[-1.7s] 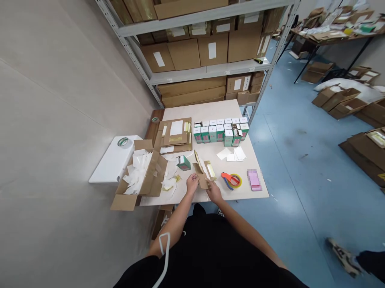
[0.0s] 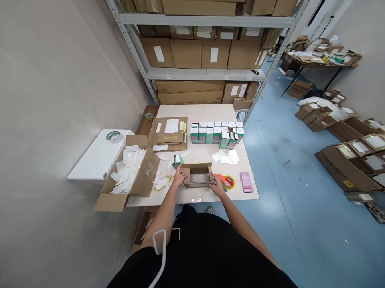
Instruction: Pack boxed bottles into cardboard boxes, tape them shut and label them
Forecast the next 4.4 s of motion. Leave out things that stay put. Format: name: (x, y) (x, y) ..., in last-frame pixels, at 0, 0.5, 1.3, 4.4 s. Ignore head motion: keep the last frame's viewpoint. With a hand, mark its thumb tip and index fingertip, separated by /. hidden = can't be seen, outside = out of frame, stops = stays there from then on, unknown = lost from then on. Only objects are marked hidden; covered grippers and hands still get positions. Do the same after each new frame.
left hand: (189, 174)/(182, 163) (189, 174)/(185, 166) (183, 169)/(186, 169) unknown
right hand: (208, 183)/(210, 173) (208, 181)/(209, 173) (207, 182)/(209, 174) (227, 188)/(230, 186)

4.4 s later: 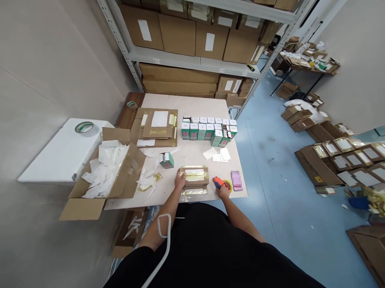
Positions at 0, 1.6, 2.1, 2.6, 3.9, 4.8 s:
orange and blue tape dispenser: (221, 185) (205, 172) stops
right hand: (218, 188)/(221, 186) (203, 179)/(203, 174) stops

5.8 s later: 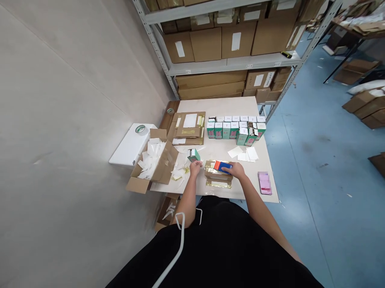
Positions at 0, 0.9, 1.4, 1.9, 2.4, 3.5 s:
orange and blue tape dispenser: (222, 166) (218, 167) (217, 166) (216, 166) (234, 167) (240, 170)
right hand: (222, 168)/(227, 167) (217, 168)/(223, 168) (216, 167)/(223, 167) (215, 169)/(222, 165) (234, 170)/(242, 167) (238, 173)/(244, 172)

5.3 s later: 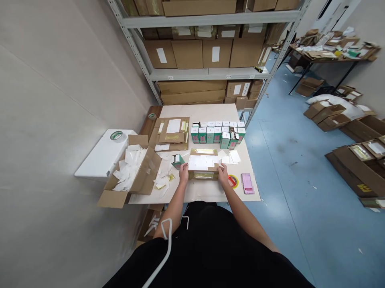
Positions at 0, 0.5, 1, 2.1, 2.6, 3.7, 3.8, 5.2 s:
small cardboard shipping box: (203, 165) (203, 173) (203, 166) (203, 168) (202, 169) (203, 170) (202, 171) (159, 184)
left hand: (187, 165)/(187, 163) (194, 167)/(192, 166) (190, 169)/(188, 167) (198, 180)/(202, 172) (198, 180)/(194, 171) (198, 180)/(197, 180) (197, 182)/(196, 181) (162, 198)/(161, 198)
right hand: (219, 168)/(219, 165) (213, 173)/(215, 170) (218, 171)/(218, 169) (212, 178)/(208, 175) (213, 179)/(209, 176) (213, 183)/(207, 175) (212, 184)/(207, 176) (173, 183)/(169, 174)

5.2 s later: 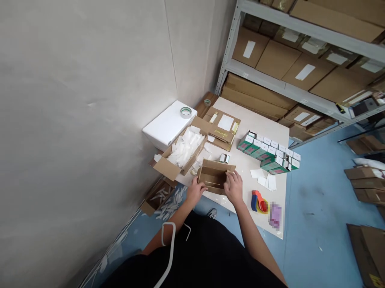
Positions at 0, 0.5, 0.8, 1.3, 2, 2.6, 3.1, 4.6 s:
small cardboard shipping box: (215, 177) (197, 183) (194, 188) (199, 185) (229, 178) (245, 178) (241, 176) (237, 178)
green and white bottle carton: (224, 159) (224, 159) (224, 159) (224, 159) (224, 159) (224, 159) (224, 159) (235, 170)
bunch of white packing strips: hidden hidden hidden (184, 157) (232, 181) (246, 179) (242, 176) hidden
left hand: (206, 188)/(205, 187) (190, 195)/(189, 194) (187, 199)/(186, 199) (192, 198)/(192, 197) (223, 190)/(221, 189) (234, 181)/(233, 179) (224, 168)/(226, 168) (230, 164)/(229, 158)
right hand: (227, 183)/(225, 172) (187, 161)/(183, 156) (187, 166)/(183, 160) (185, 156)/(185, 156) (235, 179)/(232, 174) (256, 174)/(253, 169) (234, 163)/(232, 160) (244, 185)/(253, 182)

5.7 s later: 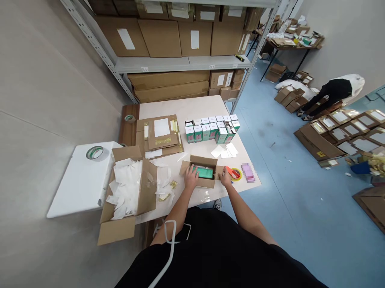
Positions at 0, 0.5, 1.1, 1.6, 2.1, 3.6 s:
small cardboard shipping box: (203, 171) (203, 172) (207, 177) (196, 186) (174, 198) (187, 181)
green and white bottle carton: (203, 172) (202, 174) (207, 181) (196, 192) (175, 201) (184, 188)
bunch of white packing strips: hidden (202, 168) (205, 175) hidden hidden hidden
left hand: (198, 172)/(197, 167) (197, 184)/(194, 176) (207, 189)/(205, 190) (200, 200)/(198, 201) (179, 213)/(179, 214) (189, 197)/(188, 197)

